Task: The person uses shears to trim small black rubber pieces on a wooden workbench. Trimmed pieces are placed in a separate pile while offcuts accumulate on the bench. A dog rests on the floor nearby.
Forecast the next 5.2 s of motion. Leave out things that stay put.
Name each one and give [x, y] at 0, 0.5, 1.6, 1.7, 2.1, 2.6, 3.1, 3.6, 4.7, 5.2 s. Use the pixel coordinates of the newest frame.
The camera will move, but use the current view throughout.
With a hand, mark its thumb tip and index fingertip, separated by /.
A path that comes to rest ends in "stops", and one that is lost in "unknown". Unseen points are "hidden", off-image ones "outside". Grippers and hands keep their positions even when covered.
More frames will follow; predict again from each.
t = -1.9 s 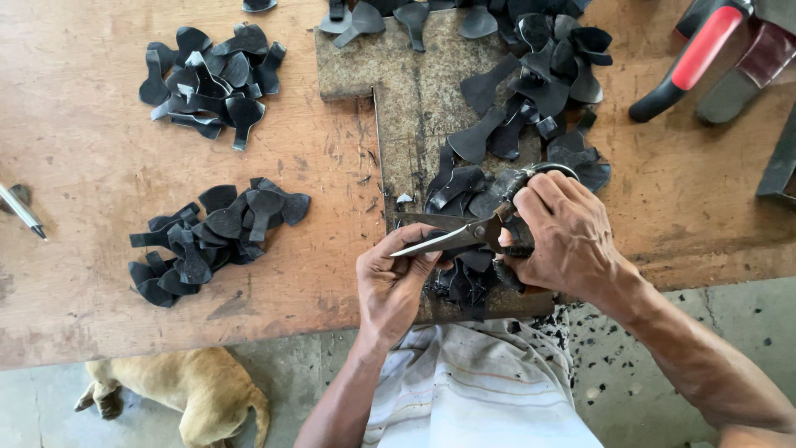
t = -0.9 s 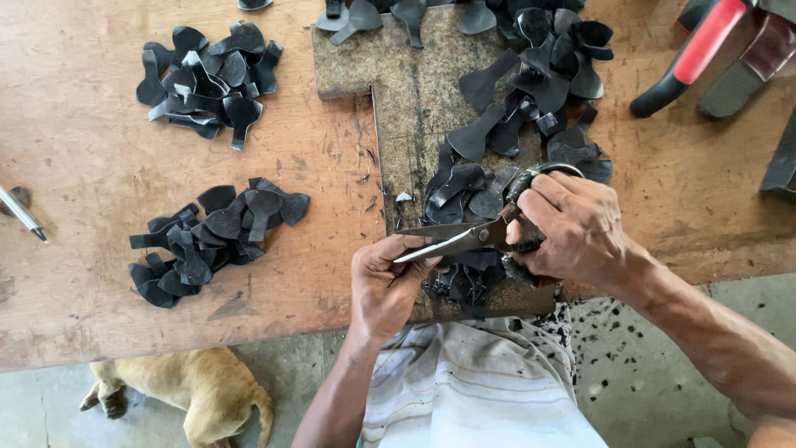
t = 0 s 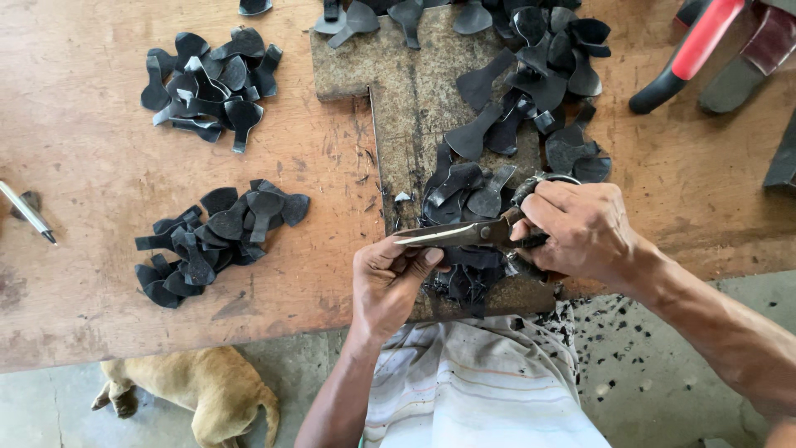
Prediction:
large metal shears: [488, 233] [526, 212] [490, 230] [490, 230] [496, 224] [489, 230] [487, 230] [485, 229] [513, 220] [492, 234]
black paddle-shaped rubber piece: [430, 253] [419, 242] [423, 238] [422, 238] [424, 232] [434, 236] [424, 252] [421, 254] [405, 232] [414, 251]
left hand: [439, 255]/[442, 242] [422, 239]/[426, 226] [432, 243]/[414, 215] [432, 243]/[412, 216] [435, 235]/[419, 211] [447, 246]/[444, 229] [457, 258]/[451, 243] [452, 257]/[448, 241] [424, 238]/[406, 232] [438, 265]/[416, 213]
right hand: [514, 220]/[538, 221] [537, 231]/[561, 219] [513, 215]/[540, 221] [512, 216]/[540, 220] [522, 224]/[545, 230] [514, 224]/[533, 212] [516, 215]/[534, 212] [511, 215]/[531, 214] [537, 215]/[559, 203] [520, 213]/[540, 210]

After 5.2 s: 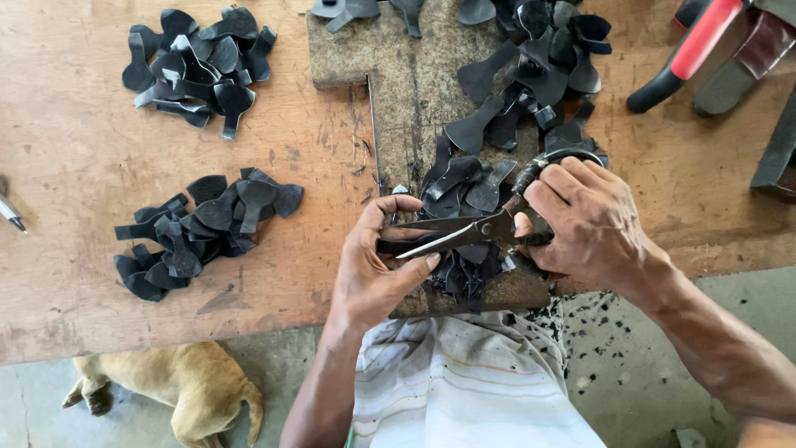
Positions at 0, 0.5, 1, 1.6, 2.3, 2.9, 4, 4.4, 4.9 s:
large metal shears: [489, 229] [490, 231] [494, 225] [552, 209] [562, 191] [555, 204] [535, 217] [528, 213] [527, 213]
black paddle-shaped rubber piece: [410, 245] [411, 247] [414, 245] [422, 234] [360, 215] [333, 219] [263, 196] stops
left hand: [434, 260]/[413, 206] [434, 260]/[418, 205] [437, 257]/[419, 199] [436, 241]/[434, 219] [364, 233]/[360, 233] [327, 224]/[323, 217] [336, 213]/[319, 191] [437, 177]/[477, 145] [453, 182]/[465, 162]
right hand: [517, 209]/[537, 206] [524, 213]/[540, 209] [535, 217]/[541, 219] [536, 228]/[571, 227] [548, 210]/[583, 215] [538, 223]/[570, 226] [517, 228]/[545, 235] stops

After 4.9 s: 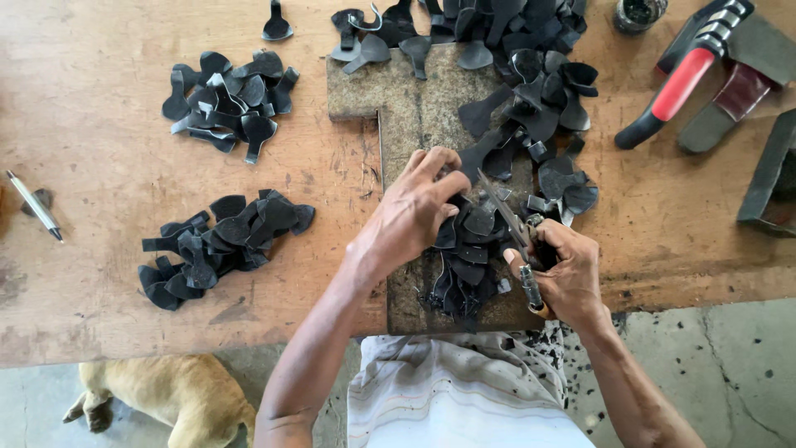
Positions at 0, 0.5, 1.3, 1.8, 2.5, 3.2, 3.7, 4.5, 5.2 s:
large metal shears: [524, 239] [539, 236] [471, 236] [468, 238] [470, 240] [485, 229] [486, 241] [487, 248] [481, 249]
black paddle-shaped rubber piece: [458, 202] [406, 204] [424, 240] [425, 245] [422, 254] [425, 244] [418, 246] [422, 246] [419, 258]
left hand: [453, 207]/[464, 190] [417, 215]/[415, 202] [426, 249]/[429, 229] [424, 257]/[427, 234] [425, 259]/[427, 240] [429, 252]/[428, 238] [420, 248]/[409, 225] [427, 253]/[406, 226] [422, 269]/[404, 228]
right hand: [509, 252]/[539, 259] [518, 253]/[542, 261] [491, 249]/[511, 231] [488, 243]/[505, 228] [492, 240]/[511, 235] [504, 232]/[524, 241] [503, 239]/[529, 228] [514, 248]/[529, 237] [507, 235]/[525, 232]

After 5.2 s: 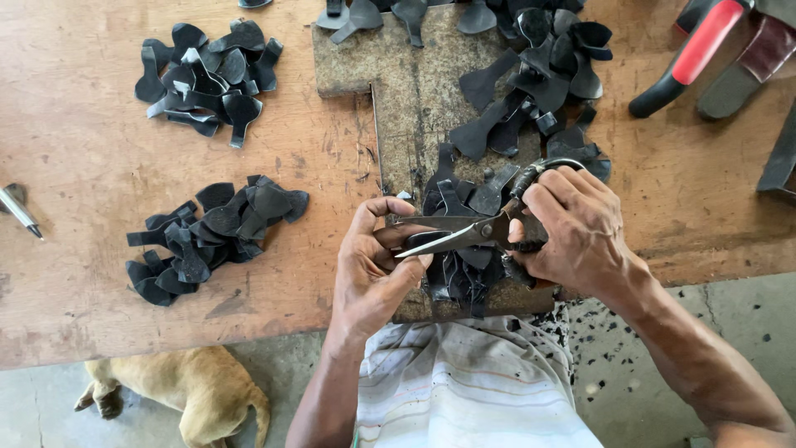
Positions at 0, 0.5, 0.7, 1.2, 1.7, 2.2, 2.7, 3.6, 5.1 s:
large metal shears: [488, 230] [488, 231] [490, 225] [509, 219] [493, 219] [499, 217] [481, 222] [480, 223] [489, 226]
black paddle-shaped rubber piece: [423, 243] [420, 244] [425, 241] [423, 224] [422, 226] [419, 219] [427, 231] [417, 244] [401, 231]
left hand: [426, 254]/[405, 211] [425, 254]/[405, 213] [425, 245]/[405, 207] [427, 230]/[422, 221] [428, 235]/[423, 219] [419, 221]/[427, 207] [425, 235]/[430, 218] [429, 243]/[433, 229] [426, 239]/[404, 208]
right hand: [515, 215]/[534, 211] [514, 220]/[538, 224] [522, 226]/[541, 226] [534, 221]/[551, 206] [517, 217]/[537, 209] [519, 222]/[532, 212] [502, 215]/[523, 201] [503, 209]/[528, 216] [511, 218]/[534, 212]

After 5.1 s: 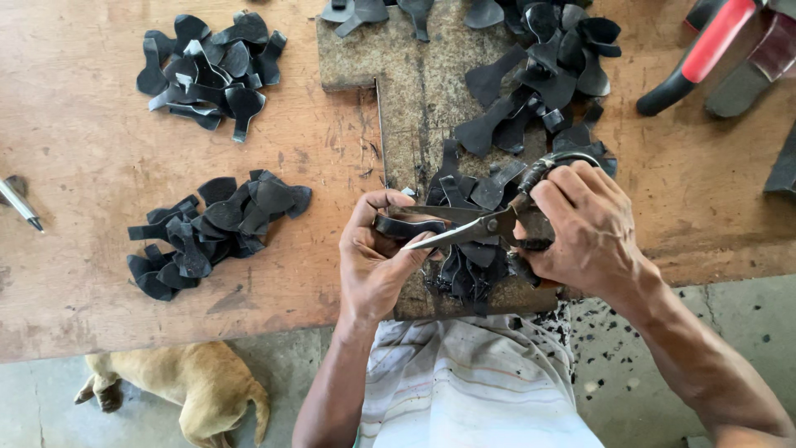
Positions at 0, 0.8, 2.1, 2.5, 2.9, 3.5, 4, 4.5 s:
large metal shears: [493, 224] [486, 221] [507, 220] [509, 207] [491, 224] [489, 224] [501, 221] [548, 217]
black paddle-shaped rubber piece: [404, 228] [405, 231] [422, 228] [420, 231] [428, 235] [421, 241] [419, 236] [364, 204]
left hand: [429, 237]/[407, 205] [433, 236]/[404, 208] [434, 251]/[440, 210] [426, 245]/[437, 219] [431, 251]/[442, 222] [430, 254]/[437, 229] [425, 249]/[435, 227] [381, 215]/[368, 179]
right hand: [514, 216]/[538, 210] [513, 203]/[535, 204] [531, 212]/[549, 207] [529, 210]/[547, 201] [514, 218]/[536, 206] [513, 210]/[540, 213] [526, 216]/[550, 224] [551, 225]/[575, 224]

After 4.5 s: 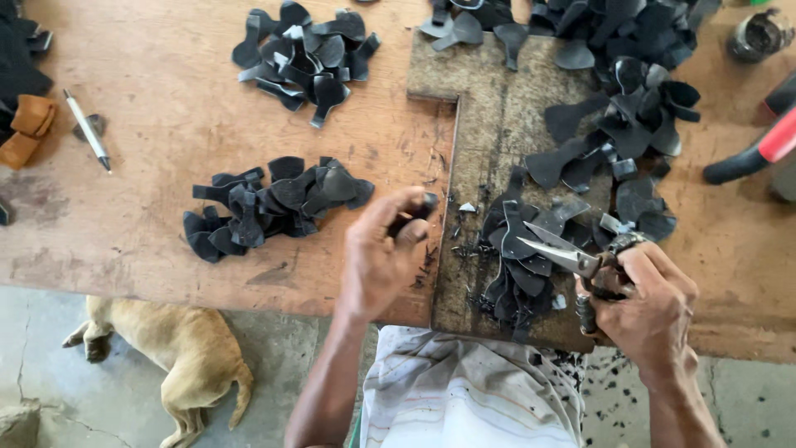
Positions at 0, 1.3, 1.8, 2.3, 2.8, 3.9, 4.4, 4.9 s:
large metal shears: [587, 264] [568, 261] [602, 262] [590, 269] [596, 259] [532, 260] stops
black paddle-shaped rubber piece: [414, 212] [367, 68] stops
black paddle-shaped rubber piece: hidden hidden hidden [475, 243] [491, 226] [492, 260] [491, 265] [492, 268]
left hand: [427, 226]/[425, 189] [468, 268]/[451, 186] [504, 248]/[480, 227] [493, 239]/[496, 222] [481, 237]/[487, 218] [482, 265]/[490, 244] [477, 264]/[484, 242] [476, 264]/[485, 251]
right hand: [588, 272]/[614, 276] [587, 266]/[617, 272] [571, 277]/[584, 281] [559, 276]/[573, 280] [581, 271]/[611, 285] [556, 266]/[581, 259] [547, 260]/[579, 265] [553, 256]/[581, 269]

